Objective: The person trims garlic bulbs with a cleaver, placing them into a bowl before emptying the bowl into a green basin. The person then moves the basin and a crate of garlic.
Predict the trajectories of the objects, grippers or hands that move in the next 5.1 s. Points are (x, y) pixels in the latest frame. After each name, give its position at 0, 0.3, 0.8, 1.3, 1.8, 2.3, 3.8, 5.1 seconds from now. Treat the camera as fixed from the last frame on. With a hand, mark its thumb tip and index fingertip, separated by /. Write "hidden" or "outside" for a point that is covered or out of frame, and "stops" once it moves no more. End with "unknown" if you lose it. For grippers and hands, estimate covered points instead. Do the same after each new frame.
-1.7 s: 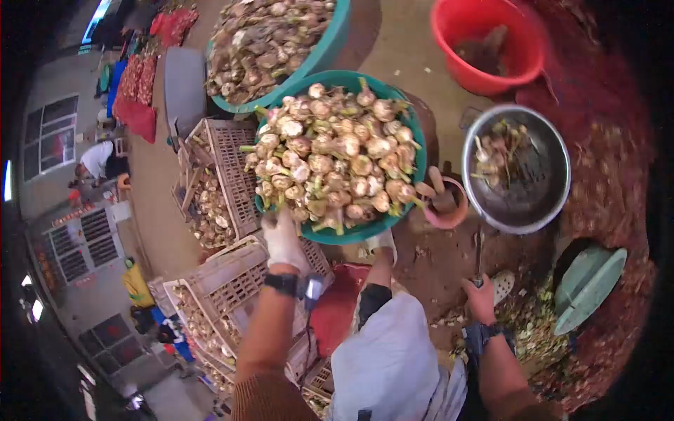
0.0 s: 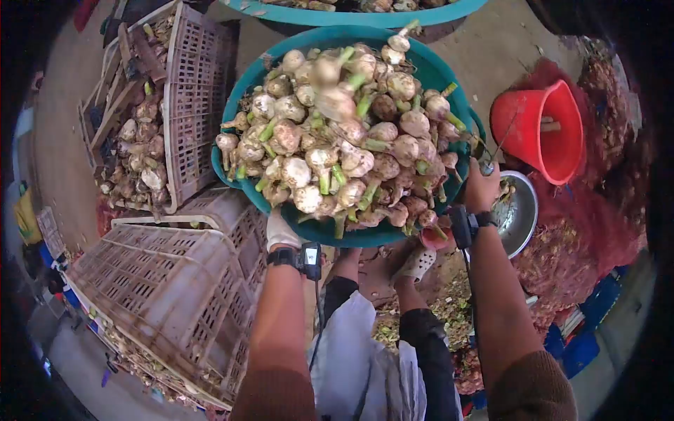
green basin full of trimmed garlic: (345, 135) (350, 138) (350, 153) (344, 155) stops
metal cleaver: (502, 139) (497, 147) (504, 178) (455, 257) (482, 333) (579, 273) hidden outside
left hand: (290, 206)/(286, 201) (290, 213)/(276, 209) (318, 243)/(308, 242) (306, 299)/(285, 287) outside (244, 416)/(211, 395) unknown
right hand: (473, 157)/(480, 156) (467, 163)/(472, 162) (466, 196)/(471, 192) (432, 279)/(441, 276) (472, 359)/(483, 344) (552, 296)/(554, 292) unknown

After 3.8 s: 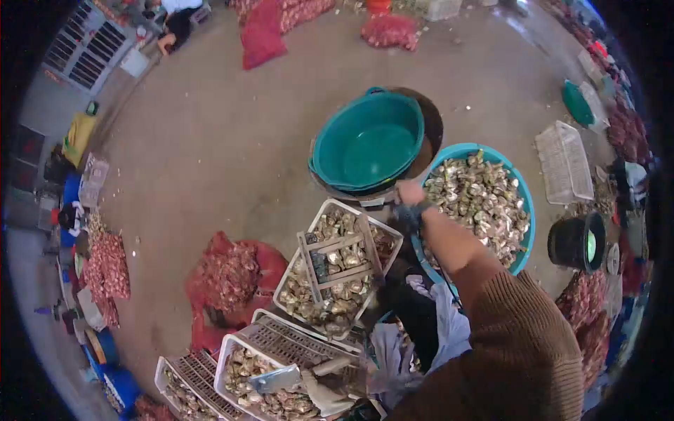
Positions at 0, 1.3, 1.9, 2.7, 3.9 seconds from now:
metal cleaver: (278, 379) outside outside outside outside
empty green basin: (368, 142) (384, 108) (460, 293) (462, 345) (472, 326)
left hand: (300, 371)/(314, 360) outside outside outside outside
right hand: (395, 195)/(399, 194) (438, 147)/(434, 137) (507, 335)/(503, 335) (463, 397)/(473, 395) (472, 376)/(472, 371)

